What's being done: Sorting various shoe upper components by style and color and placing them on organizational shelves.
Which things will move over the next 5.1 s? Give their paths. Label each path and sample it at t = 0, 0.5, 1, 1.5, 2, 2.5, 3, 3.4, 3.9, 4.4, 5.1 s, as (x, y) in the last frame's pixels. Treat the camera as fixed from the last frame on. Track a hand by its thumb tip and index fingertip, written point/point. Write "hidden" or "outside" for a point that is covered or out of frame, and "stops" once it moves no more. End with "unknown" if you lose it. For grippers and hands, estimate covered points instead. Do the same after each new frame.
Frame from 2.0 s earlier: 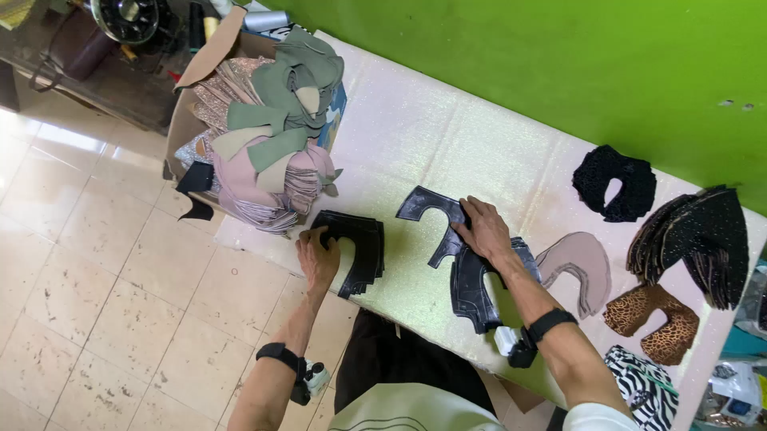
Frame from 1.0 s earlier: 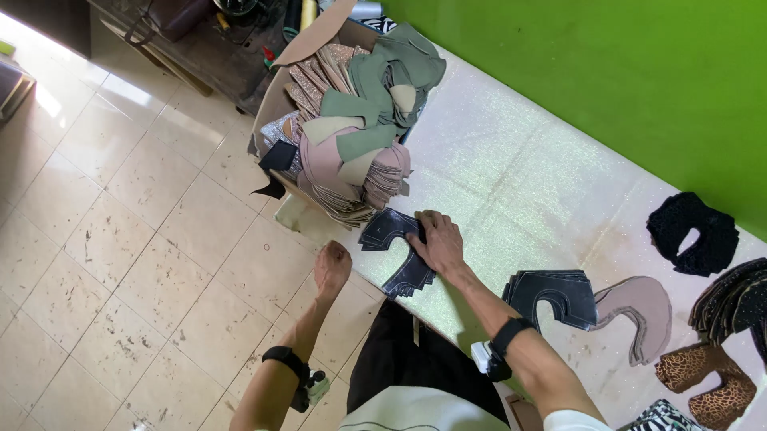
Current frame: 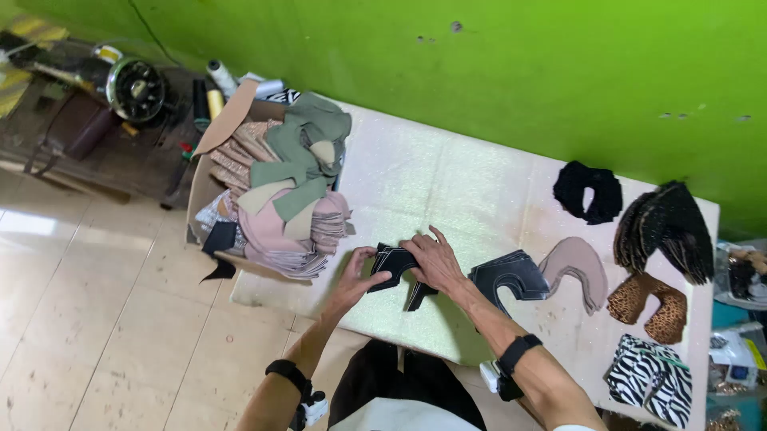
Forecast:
stack of black U-shaped uppers: (398, 263) (457, 258) (608, 295) (693, 384) (543, 325) (423, 276) (406, 268) (415, 266) stops
stack of black U-shaped uppers: (508, 274) (508, 274) (508, 274) (508, 274) (508, 274) (506, 299) (499, 297) (499, 304) (506, 292) (526, 316) (509, 335)
left hand: (389, 276)/(377, 251) (490, 279)/(483, 227) (632, 336)/(668, 292) (705, 411)/(728, 382) (534, 334)/(536, 313) (406, 266)/(405, 254) (451, 269)/(451, 243) (482, 296)/(477, 272) (532, 315)/(513, 291) (593, 315)/(558, 274) (551, 344)/(545, 315)
right hand: (415, 270)/(401, 244) (484, 253)/(473, 210) (612, 310)/(721, 286) (709, 418)/outside (571, 361)/(600, 309) (525, 281)/(528, 263) (531, 294)/(532, 261) (527, 304)/(535, 273) (555, 300)/(556, 279) (560, 324)/(560, 281) (550, 345)/(555, 317)

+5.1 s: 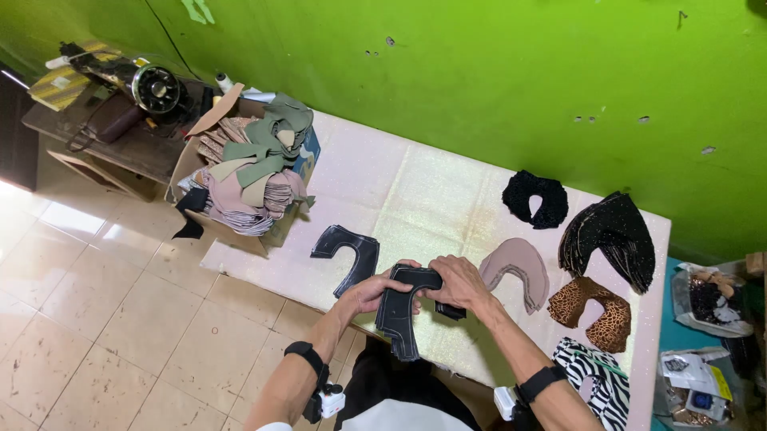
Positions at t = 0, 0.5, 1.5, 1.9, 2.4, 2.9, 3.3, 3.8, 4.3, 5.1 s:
stack of black U-shaped uppers: (405, 293) (355, 267) (332, 234) (338, 238) (341, 235) (419, 259) outside hidden hidden hidden
left hand: (412, 282)/(420, 265) (357, 268)/(368, 243) (322, 243)/(318, 234) (325, 247)/(318, 231) (326, 241)/(327, 233) (397, 243)/(409, 243) (619, 430)/(635, 416) outside unknown
right hand: (422, 291)/(433, 271) (382, 275)/(393, 258) (351, 244)/(361, 230) (353, 249)/(380, 247) (355, 242)/(376, 239) (446, 273)/(452, 262) outside unknown

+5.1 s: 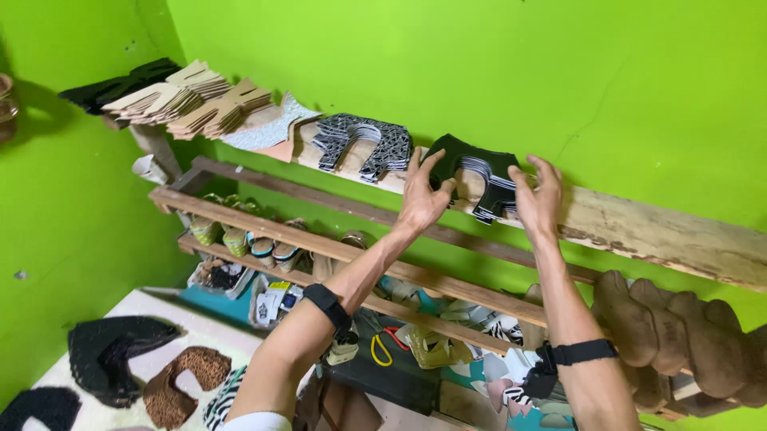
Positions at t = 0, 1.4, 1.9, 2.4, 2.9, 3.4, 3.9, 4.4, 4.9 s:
left hand: (450, 183)/(441, 150) outside outside unknown
right hand: (513, 171)/(530, 156) outside outside unknown

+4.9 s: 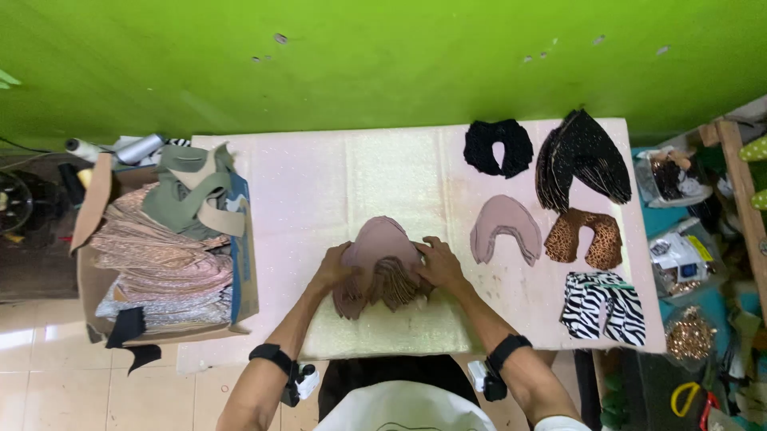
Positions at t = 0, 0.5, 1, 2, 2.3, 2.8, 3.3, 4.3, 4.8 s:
large stack of pink uppers: (381, 257) (386, 259) (352, 271) (351, 287) (346, 272) stops
small stack of pink uppers: (506, 219) (506, 219) (506, 219) (506, 219) (506, 219) (506, 219) (506, 219) (459, 251) (436, 254)
batch of pink uppers: hidden hidden hidden (358, 272) (377, 264) (435, 261) (447, 255) (471, 238) hidden
green strap piece: hidden (424, 264) (407, 267) (439, 183) stops
left hand: (361, 272)/(357, 249) (380, 267)/(373, 257) (344, 282)/(334, 264) (345, 288)/(343, 267) (361, 275)/(360, 257) (414, 259)/(416, 251) (431, 270)/(420, 241) (469, 253)/(444, 217) (423, 261)/(410, 238)
right hand: (408, 271)/(420, 241) (439, 280)/(434, 255) (435, 246)/(434, 246) (374, 279)/(372, 263) (392, 244)/(387, 237) (451, 269)/(445, 239) (446, 279)/(466, 238) (495, 249)/(482, 231) (461, 256)/(471, 241)

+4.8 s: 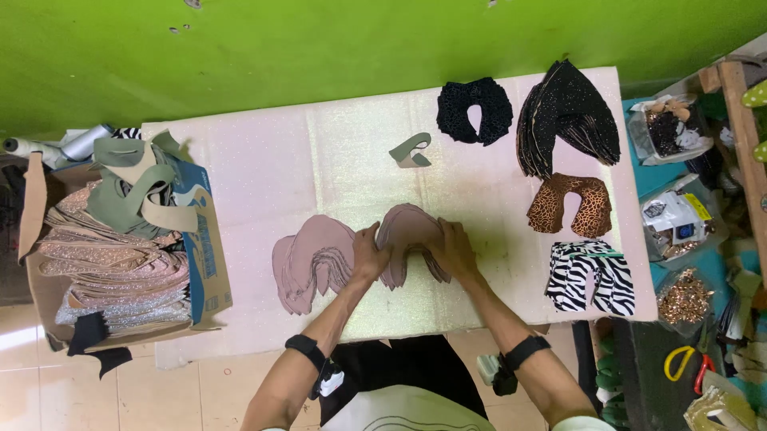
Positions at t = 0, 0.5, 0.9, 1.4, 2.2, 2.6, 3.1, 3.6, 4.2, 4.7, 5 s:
large stack of pink uppers: (314, 255) (314, 255) (314, 255) (323, 272) (313, 267) (308, 263) (312, 283) (335, 299) (339, 276) (336, 289) (359, 256)
small stack of pink uppers: (411, 233) (412, 239) (452, 198) stops
left hand: (390, 245)/(375, 222) (400, 252)/(397, 239) (365, 233)/(359, 218) (291, 272)/(287, 257) (290, 286)/(293, 267) (284, 274)/(275, 254) (291, 300)/(288, 285) (310, 257)/(302, 244) (317, 264)/(321, 260) (303, 240)/(326, 245) (318, 242)/(335, 246)
right hand: (428, 239)/(439, 221) (424, 243)/(432, 236) (465, 213)/(479, 195) (333, 274)/(337, 238) (312, 273)/(312, 239) (312, 277)/(324, 242) (308, 296)/(311, 281) (341, 303)/(337, 286) (352, 280)/(346, 269) (348, 300)/(338, 282) (365, 253)/(371, 235)

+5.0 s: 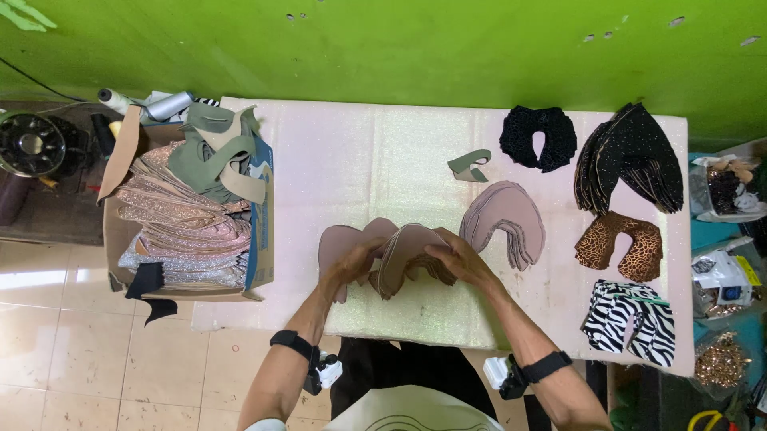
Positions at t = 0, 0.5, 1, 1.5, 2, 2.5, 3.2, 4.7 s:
large stack of pink uppers: (413, 249) (416, 267) (415, 234) (447, 245) (471, 251) (481, 240) (492, 221) (492, 221)
thin bunch of pink uppers: (348, 244) (348, 244) (348, 244) (348, 244) (348, 244) (348, 244) (370, 248) (330, 256)
left hand: (383, 227)/(392, 235) (383, 208)/(382, 208) (392, 220)/(415, 238) (443, 256)/(448, 233) (478, 244)/(480, 245) (484, 242)/(485, 223) (356, 231)/(354, 223) (323, 275)/(309, 260)
right hand: (426, 247)/(431, 230) (441, 268)/(426, 255) (436, 233)/(432, 224) (479, 245)/(478, 244) (507, 255)/(512, 239) (518, 241)/(522, 228) (410, 249)/(413, 235) (329, 265)/(345, 244)

